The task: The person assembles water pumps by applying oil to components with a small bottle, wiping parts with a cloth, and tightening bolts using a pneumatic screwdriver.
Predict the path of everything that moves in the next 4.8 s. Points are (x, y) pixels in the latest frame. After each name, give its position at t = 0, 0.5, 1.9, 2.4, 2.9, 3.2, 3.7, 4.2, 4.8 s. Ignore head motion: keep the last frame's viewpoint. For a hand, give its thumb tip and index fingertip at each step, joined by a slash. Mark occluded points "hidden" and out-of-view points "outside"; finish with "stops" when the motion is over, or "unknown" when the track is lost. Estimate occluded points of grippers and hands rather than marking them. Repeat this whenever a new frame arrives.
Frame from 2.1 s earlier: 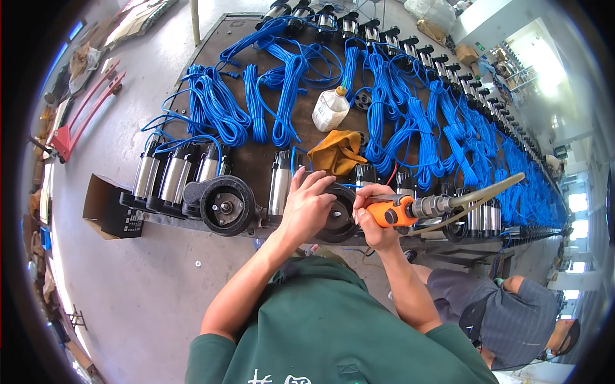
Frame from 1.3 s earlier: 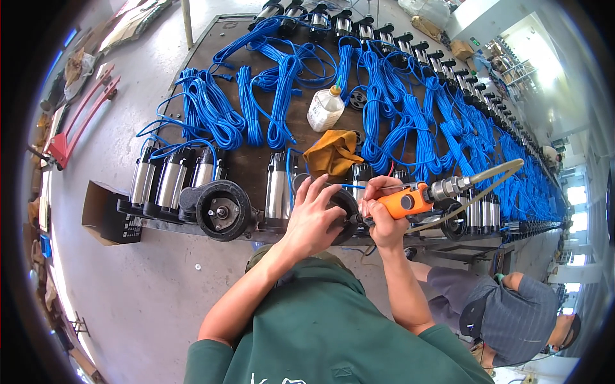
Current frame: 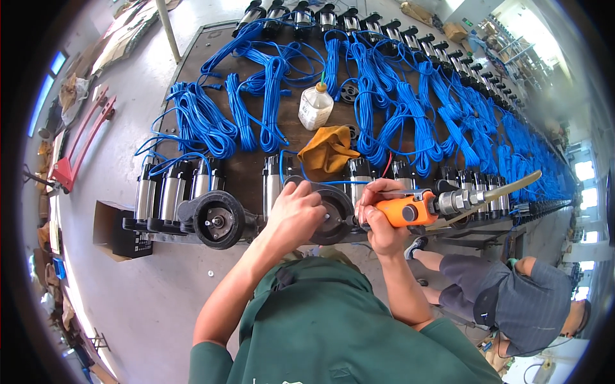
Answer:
orange pneumatic screwdriver: (406, 211) (389, 221) (370, 210) (458, 247) (379, 182) (385, 186) (402, 188) (399, 192) (399, 192)
yellow cloth: (328, 149) (328, 149) (328, 149) (328, 149) (328, 149) (328, 149) (328, 149) (315, 157) (344, 120)
metal seal cover plate: (329, 217) (328, 219) hidden hidden (322, 218) (319, 217) (316, 199) (279, 133) (327, 92)
left hand: (322, 221)/(322, 211) (328, 218)/(330, 209) (312, 227)/(310, 224) (319, 229)/(323, 209) (314, 230)/(317, 210) (316, 230)/(316, 210) (314, 216)/(321, 178) (274, 146)/(288, 121) (317, 109)/(333, 75)
right hand: (367, 208)/(373, 185) (350, 219)/(354, 197) (331, 214)/(330, 188) (437, 228)/(447, 209) (359, 179)/(365, 180) (367, 182)/(376, 190) (368, 181)/(387, 176) (313, 151)/(315, 148) (335, 121)/(346, 113)

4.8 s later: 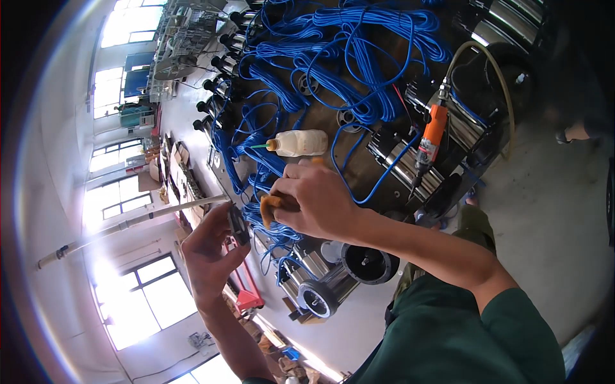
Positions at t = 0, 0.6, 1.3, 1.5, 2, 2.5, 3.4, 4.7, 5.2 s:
yellow cloth: (277, 204) (318, 189) (331, 203) (340, 209) (338, 215) (333, 219) (344, 213) (426, 135) (404, 211)
metal seal cover plate: (237, 226) (226, 238) (230, 262) (231, 256) (231, 255) (233, 267) (238, 271) (282, 222) (275, 251)
left hand: (247, 248)/(227, 203) (241, 271)/(212, 214) (245, 299)/(214, 237) (247, 295)/(210, 232) (249, 294)/(210, 232) (256, 305)/(205, 251) (265, 306)/(217, 264) (290, 234)/(282, 208) (287, 261)/(269, 235)
right hand: (278, 206)/(278, 185) (272, 222)/(272, 207) (239, 261)/(240, 241) (236, 252)/(241, 239) (236, 254)/(243, 242) (246, 268)/(256, 251) (254, 271)/(259, 256) (443, 102)/(438, 32) (404, 183)/(392, 162)

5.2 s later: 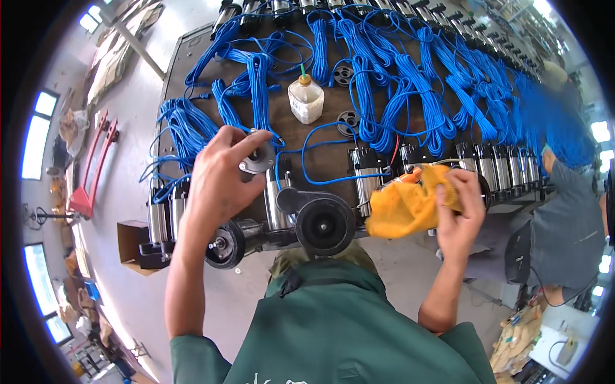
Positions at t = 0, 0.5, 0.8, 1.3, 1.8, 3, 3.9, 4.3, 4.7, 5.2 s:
yellow cloth: (411, 204) (380, 201) (373, 209) hidden hidden (381, 219) (386, 219) (365, 223) (331, 220) (348, 205)
metal seal cover plate: (256, 156) (226, 158) (212, 159) (185, 207) (192, 209) hidden hidden (189, 208) stops
left hand: (256, 176)/(268, 137) (296, 166)/(297, 134) (219, 174)/(215, 140) (190, 222)/(193, 199) (195, 219)/(202, 201) (310, 232)/(311, 219) (140, 324)/(131, 315) (252, 343)/(249, 343) (301, 287)/(294, 283) (355, 276)/(353, 268)
right hand: (436, 187)/(440, 173) (379, 191)/(380, 174) (381, 191)/(383, 176) (373, 198)/(369, 190) (373, 201)/(370, 192) (332, 216)/(343, 201) (390, 208)/(388, 199) (363, 204)/(356, 191) (330, 228)/(331, 218) (344, 222)/(340, 219)

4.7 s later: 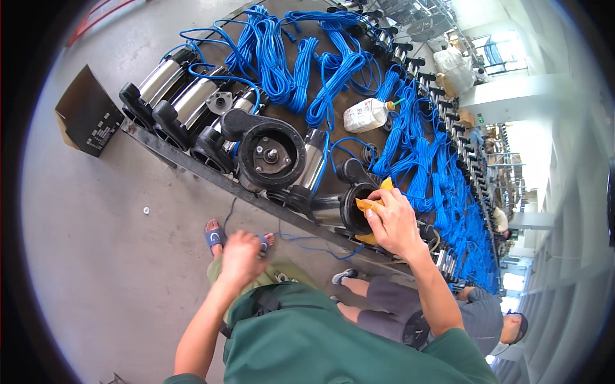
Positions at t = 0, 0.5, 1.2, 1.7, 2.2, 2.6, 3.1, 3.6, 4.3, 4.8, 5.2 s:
yellow cloth: (371, 207) (378, 205) (372, 211) (371, 221) (369, 224) (381, 221) (375, 223) (371, 229) (380, 242) (409, 260) (363, 295)
small spring seal ring: hidden hidden hidden hidden hidden hidden (332, 237) (291, 247) (301, 244) (329, 249) (336, 267)
left hand: (262, 260)/(256, 252) (327, 271)/(327, 262) (342, 261)/(342, 253) (342, 260)/(342, 251) (343, 259)/(344, 250) (337, 258)/(338, 248) (332, 243)/(333, 231) (294, 253)/(290, 244) (304, 249)/(299, 240) (327, 256)/(331, 244) (328, 272)/(342, 262)
right hand: (368, 212)/(368, 206) (362, 217)/(363, 212) (370, 206)/(372, 200) (365, 214)/(361, 208) (361, 205)/(361, 199) (386, 206)/(387, 198) (378, 188)/(377, 181) (359, 235)/(367, 222) (371, 238)/(372, 224) (398, 279)/(407, 266) (369, 288)/(364, 266)

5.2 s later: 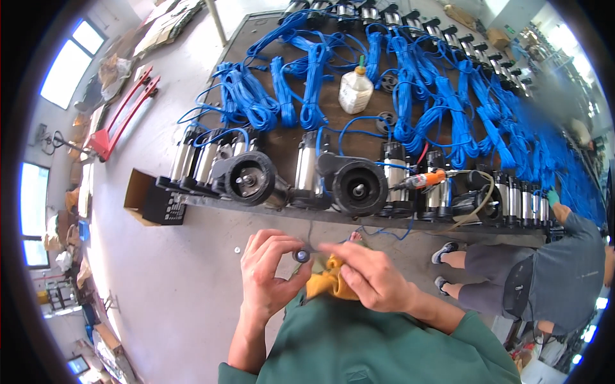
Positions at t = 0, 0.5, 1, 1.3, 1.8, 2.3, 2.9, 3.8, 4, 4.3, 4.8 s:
yellow cloth: (330, 279) (293, 266) (294, 271) (294, 271) (315, 263) (289, 248) (271, 283) (268, 278) (263, 269) (258, 270) (270, 263)
small spring seal ring: (302, 255) (273, 275) (273, 276) (270, 271) (280, 286) (275, 291) (266, 295) (272, 290) (272, 292) (276, 297) (275, 282)
left hand: (301, 260)/(298, 249) (275, 279)/(269, 266) (275, 279)/(268, 269) (279, 273)/(271, 265) (289, 289)/(278, 275) (291, 304)/(275, 283) (280, 305)/(264, 289) (277, 295)/(264, 285) (278, 302)/(267, 285) (279, 304)/(275, 288) (281, 292)/(273, 276)
right hand: (339, 272)/(326, 250) (294, 280)/(284, 271) (287, 260)/(284, 250) (281, 274)/(280, 264) (299, 256)/(302, 243) (310, 266)/(313, 259) (284, 302)/(264, 295) (284, 285)/(268, 282) (284, 284)/(269, 283) (289, 295)/(270, 296) (289, 278)/(271, 275)

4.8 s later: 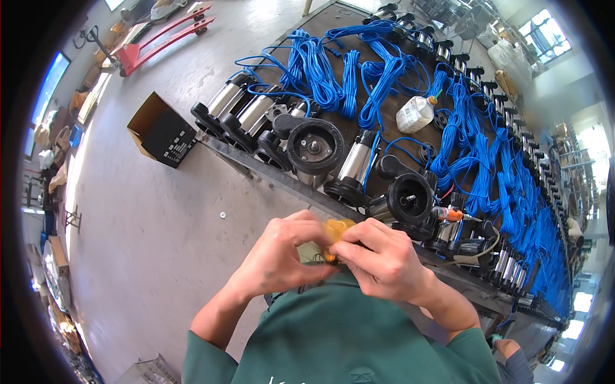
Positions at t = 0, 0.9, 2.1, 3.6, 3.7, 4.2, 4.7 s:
yellow cloth: (336, 235) (329, 229) (355, 245) (359, 221) (358, 221) (403, 137) hidden
small spring seal ring: (327, 257) (315, 237) (316, 273) (247, 282) (250, 255) hidden hidden
left hand: (328, 270)/(329, 250) (312, 243)/(315, 230) (325, 290)/(323, 254) (246, 288)/(253, 276) (249, 273)/(256, 257) (370, 245)/(368, 221) (376, 239)/(369, 217)
right hand: (347, 257)/(338, 248) (330, 240)/(329, 237) (382, 262)/(376, 250) (375, 236)/(384, 228) (374, 236)/(384, 228) (390, 126)/(410, 119) (382, 132)/(396, 122)

